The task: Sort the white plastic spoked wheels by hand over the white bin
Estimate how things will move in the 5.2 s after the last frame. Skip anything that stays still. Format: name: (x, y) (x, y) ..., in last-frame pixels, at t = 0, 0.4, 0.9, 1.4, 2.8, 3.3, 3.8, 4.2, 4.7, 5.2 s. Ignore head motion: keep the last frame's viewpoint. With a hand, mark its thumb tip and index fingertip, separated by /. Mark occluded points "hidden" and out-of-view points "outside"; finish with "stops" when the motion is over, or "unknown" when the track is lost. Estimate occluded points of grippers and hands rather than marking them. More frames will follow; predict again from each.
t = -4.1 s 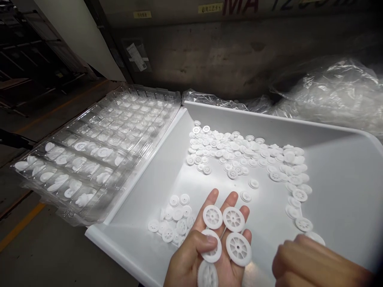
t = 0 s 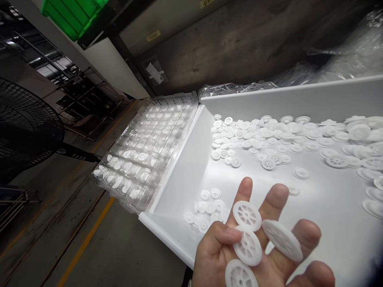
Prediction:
handful of white spoked wheels: (256, 242) (262, 244) (269, 232) (239, 219) hidden hidden (270, 231) stops
white spoked wheel: hidden hidden hidden hidden hidden (279, 204) (289, 189) (279, 191) (271, 198) (269, 199)
left hand: (240, 229)/(243, 176) (248, 230)/(257, 184) (236, 208)/(255, 192) (221, 206)/(228, 201) unknown

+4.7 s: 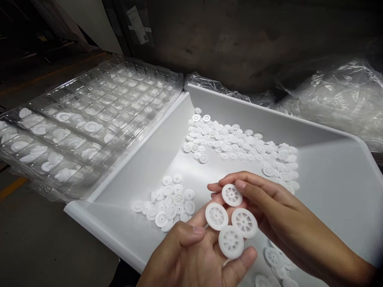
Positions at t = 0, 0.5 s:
right hand: (233, 177)/(217, 187) (239, 184)/(217, 183)

